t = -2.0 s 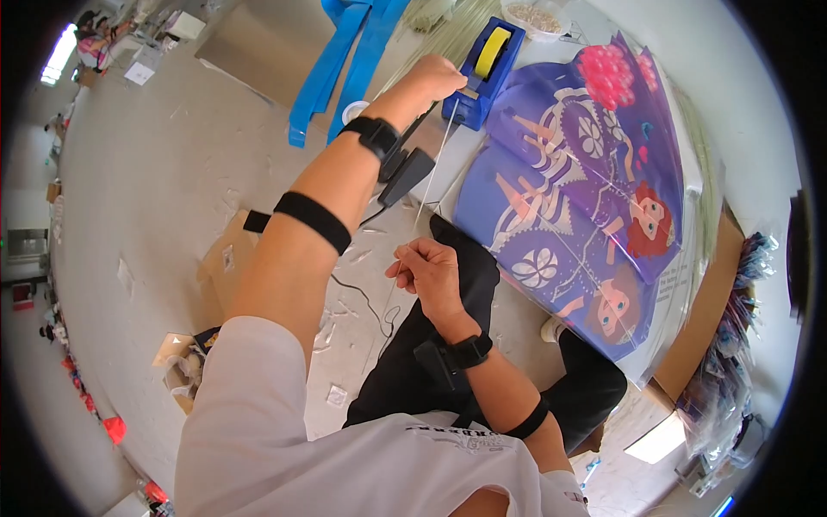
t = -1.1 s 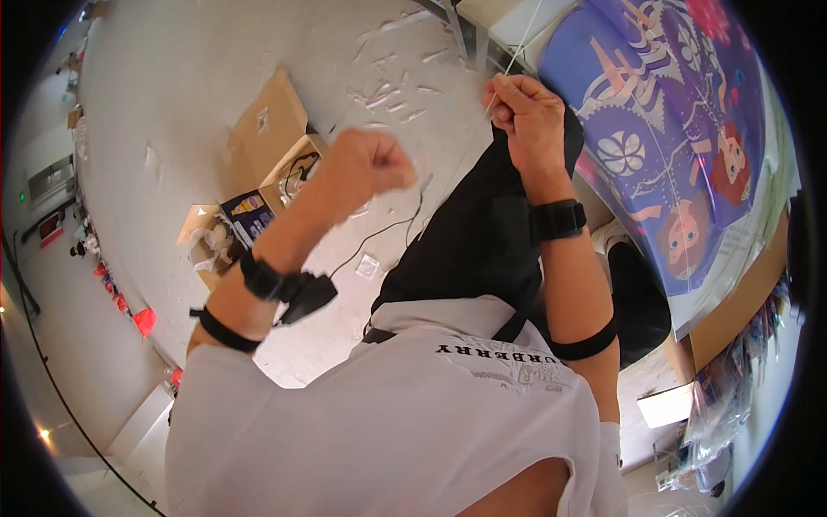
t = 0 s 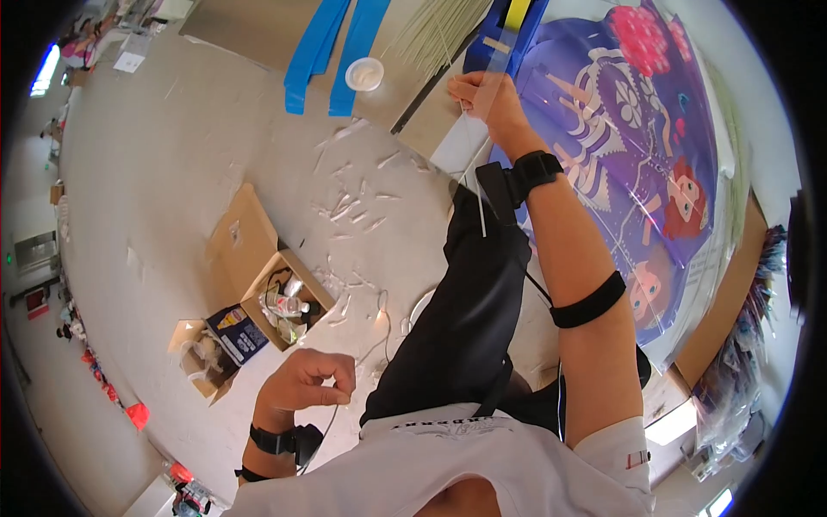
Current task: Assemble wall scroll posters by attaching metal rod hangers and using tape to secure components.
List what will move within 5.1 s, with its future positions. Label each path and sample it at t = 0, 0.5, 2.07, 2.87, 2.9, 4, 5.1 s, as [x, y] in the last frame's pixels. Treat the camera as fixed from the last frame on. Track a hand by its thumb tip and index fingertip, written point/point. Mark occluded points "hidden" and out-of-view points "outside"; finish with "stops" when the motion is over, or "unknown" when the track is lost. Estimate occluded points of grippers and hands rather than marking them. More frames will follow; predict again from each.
thin pale rod: [616, 243] [616, 243] [616, 243] [616, 243] [616, 243] [617, 267] [614, 267]
strip of clear tape: [433, 207] [432, 191] [403, 197] [588, 299] [593, 298] [604, 271] [608, 267]
left hand: [349, 404]/[339, 399] [351, 399]/[341, 395] [324, 365]/[321, 363] [445, 210]/[440, 209] [457, 201]/[452, 200] [483, 122]/[481, 125] [503, 131]/[499, 131]
right hand: [448, 80]/[450, 91] [479, 81]/[474, 83] [472, 74]/[475, 79] [656, 356]/[658, 360] [653, 354]/[655, 360] [647, 337]/[649, 339] [650, 329]/[650, 337]

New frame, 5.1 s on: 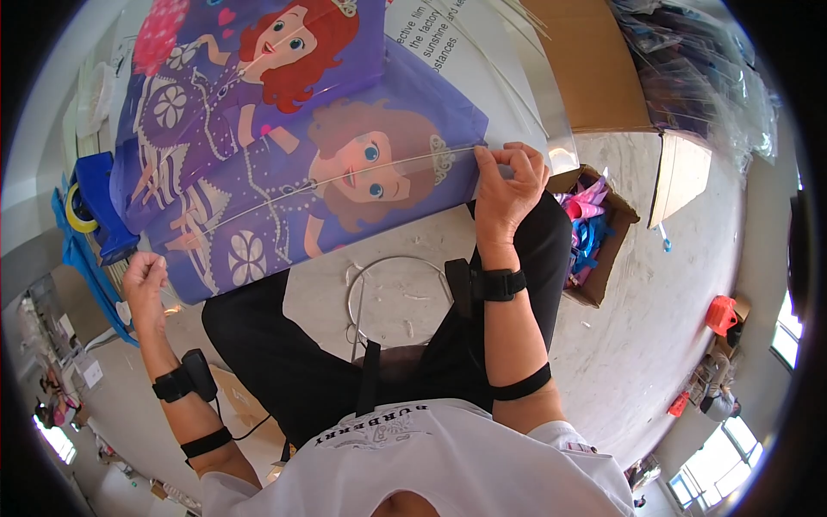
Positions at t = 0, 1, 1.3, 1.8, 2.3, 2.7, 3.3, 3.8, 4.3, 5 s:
purple princess-print plastic sheet: [317, 194] [317, 194] [317, 194] [317, 194] [317, 194] [317, 194] [317, 194] [317, 194] [317, 194] [301, 164]
thin pale rod: [346, 176] [333, 178] [325, 179] [327, 177] [327, 177] [327, 177] [328, 178] [330, 176] [333, 177] [443, 150]
strip of clear tape: [310, 207] [306, 191] [303, 188] [307, 184] [309, 184] [310, 183] [312, 183] [313, 183] [321, 182] [470, 150]
left hand: [161, 259]/[161, 262] [173, 254]/[169, 256] [188, 247]/[186, 248] [191, 234]/[191, 236] [192, 227]/[192, 232] [194, 228]/[193, 232] [191, 228]/[180, 237] [283, 252]/[242, 211] [393, 211]/[352, 154] [446, 124]/[484, 107]
right hand: [480, 154]/[492, 161] [491, 147]/[503, 158] [494, 142]/[504, 153] [497, 140]/[505, 153] [498, 141]/[507, 152] [496, 142]/[504, 153] [495, 142]/[504, 155] [488, 142]/[498, 156] [482, 144]/[493, 157] [479, 158]/[489, 158]

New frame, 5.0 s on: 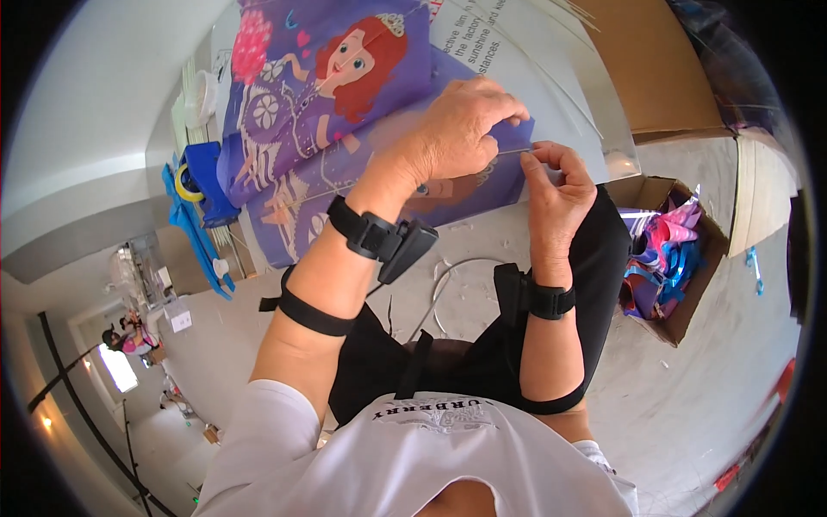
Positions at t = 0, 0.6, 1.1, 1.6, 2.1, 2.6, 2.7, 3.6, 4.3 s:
purple princess-print plastic sheet: [368, 162] [425, 177] [429, 175] [354, 180] [364, 178] [368, 178] [362, 175] [355, 124] [339, 107]
thin pale rod: [507, 153] [447, 161] [452, 161] [356, 181] [387, 178] [386, 180] [370, 182] hidden hidden
left hand: [485, 126]/[522, 107] [512, 145]/[514, 137] [523, 146]/[527, 140] [526, 140]/[527, 135] [401, 212]/[387, 192] [432, 225]/[400, 188] [401, 214]/[392, 185] [300, 81]/[308, 77] [409, 85]/[405, 51]
right hand: [527, 160]/[537, 160] [524, 155]/[535, 169] [527, 159]/[528, 155] [532, 142]/[526, 157] [490, 196]/[510, 216] [442, 180]/[418, 188] [442, 189]/[432, 192] [483, 128]/[480, 105] [458, 63]/[473, 77]

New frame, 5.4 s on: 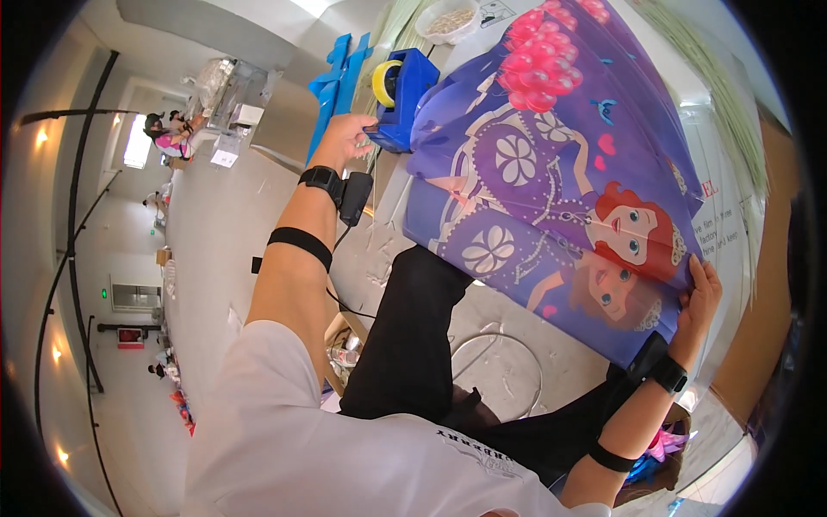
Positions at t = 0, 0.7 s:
left hand: [374, 120]/[367, 120] [354, 129]/[349, 133]

